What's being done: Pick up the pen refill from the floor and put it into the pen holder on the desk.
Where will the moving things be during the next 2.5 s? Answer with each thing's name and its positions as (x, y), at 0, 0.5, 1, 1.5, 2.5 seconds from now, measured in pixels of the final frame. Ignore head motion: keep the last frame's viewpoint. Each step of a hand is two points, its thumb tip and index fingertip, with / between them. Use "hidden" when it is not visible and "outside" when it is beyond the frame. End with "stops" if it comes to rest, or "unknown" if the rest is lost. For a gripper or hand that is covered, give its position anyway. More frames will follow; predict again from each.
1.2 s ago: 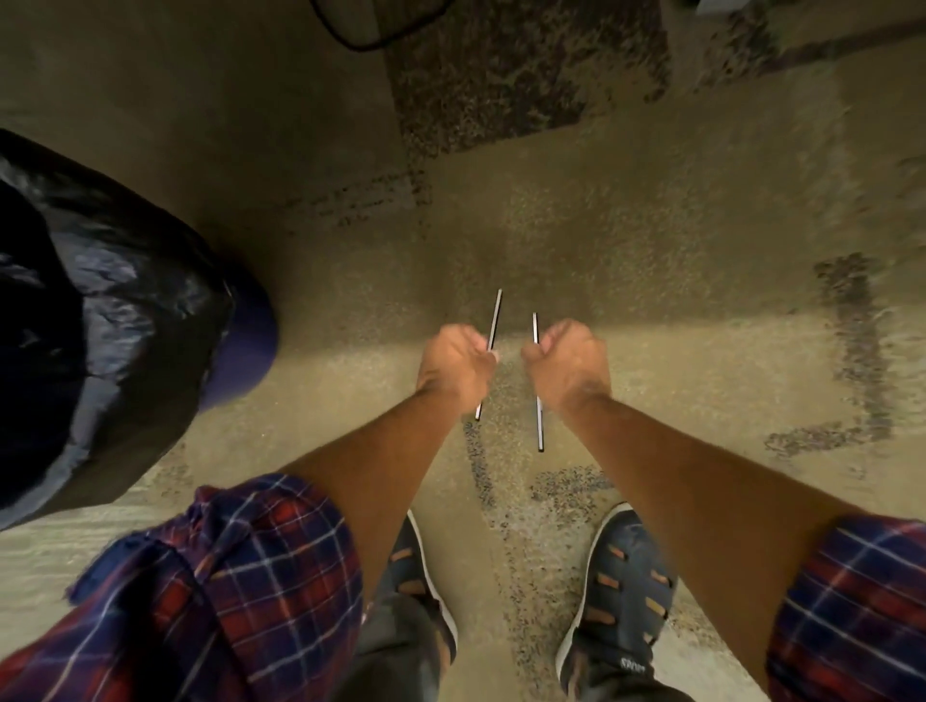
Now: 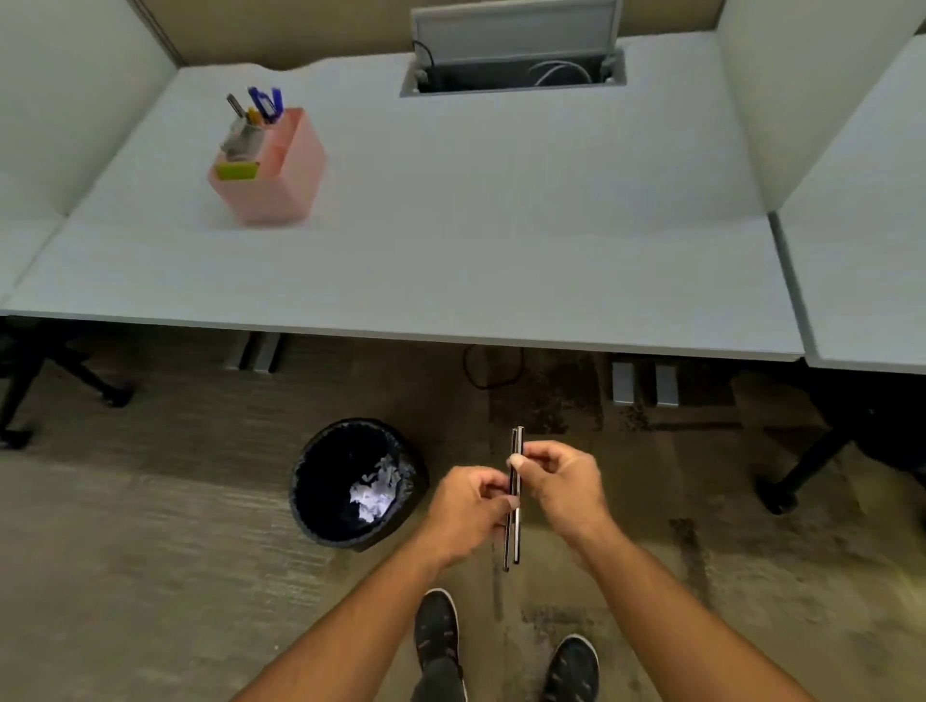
thin black-and-white pen refill: (509, 501) (419, 417) (260, 299) (224, 132) (272, 136)
thin black-and-white pen refill: (518, 495) (424, 416) (266, 297) (228, 132) (275, 135)
left hand: (513, 504)/(522, 501) (422, 415)/(431, 407) (269, 300)/(281, 296) (219, 197)/(222, 192) (210, 189)/(210, 191)
right hand: (514, 461)/(516, 453) (408, 367)/(405, 352) (250, 257)/(250, 255) (227, 90)/(217, 83) (271, 114)/(267, 117)

